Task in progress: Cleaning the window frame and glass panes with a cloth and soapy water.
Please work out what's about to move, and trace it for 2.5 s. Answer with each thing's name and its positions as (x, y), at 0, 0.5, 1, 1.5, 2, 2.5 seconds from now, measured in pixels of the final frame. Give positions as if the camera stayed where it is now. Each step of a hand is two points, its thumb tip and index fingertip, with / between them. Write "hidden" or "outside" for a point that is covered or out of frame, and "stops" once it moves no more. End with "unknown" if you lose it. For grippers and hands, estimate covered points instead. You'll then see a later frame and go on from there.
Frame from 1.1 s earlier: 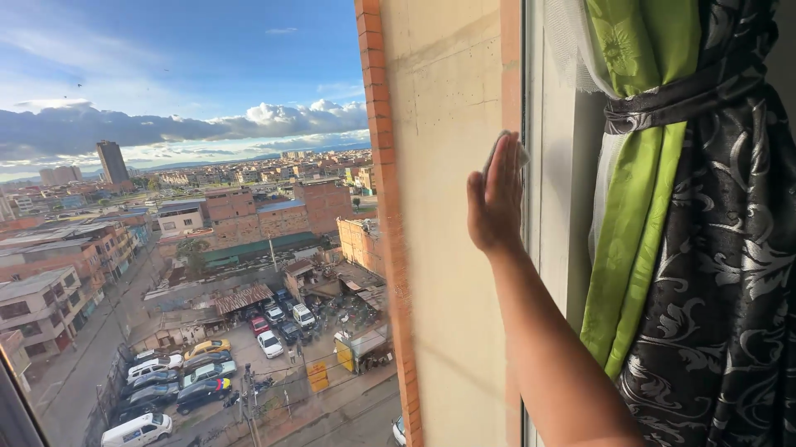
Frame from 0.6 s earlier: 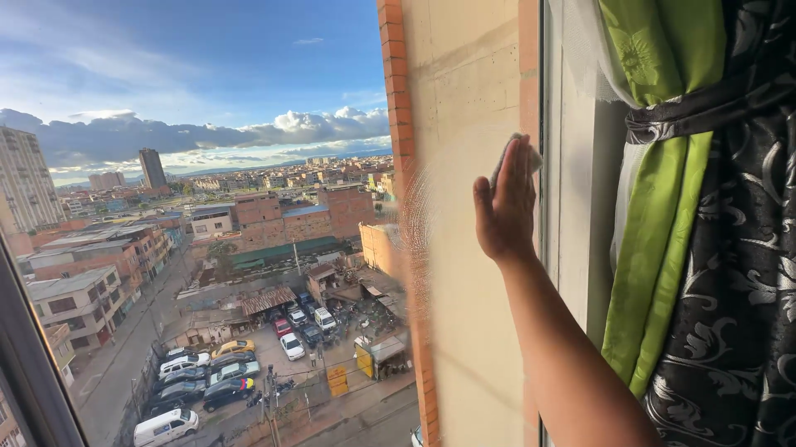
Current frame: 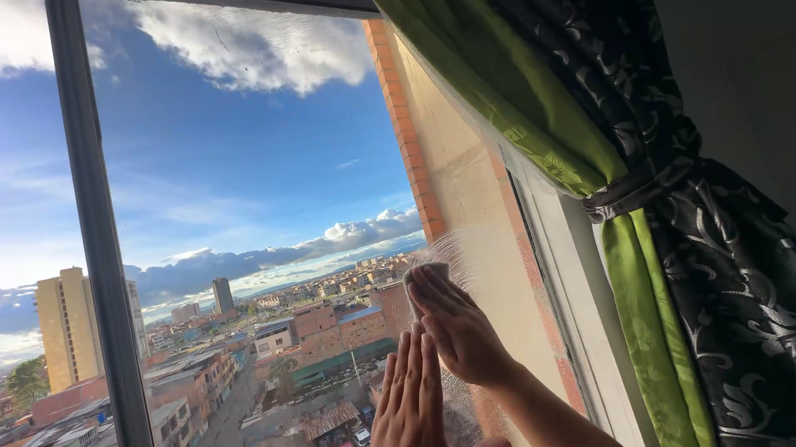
small grey cleaning cloth: (424, 283) (464, 246) (472, 181) (456, 174) (443, 189) (444, 197)
left hand: (475, 415)/(420, 343) (464, 327)/(406, 244) (428, 335)/(376, 252) (427, 345)/(377, 259) (418, 353)/(370, 264) (406, 346)/(352, 257)
right hand: (435, 308)/(425, 272) (463, 258)/(460, 222) (460, 204)/(464, 171) (451, 197)/(457, 164) (448, 204)/(450, 169) (422, 222)/(419, 185)

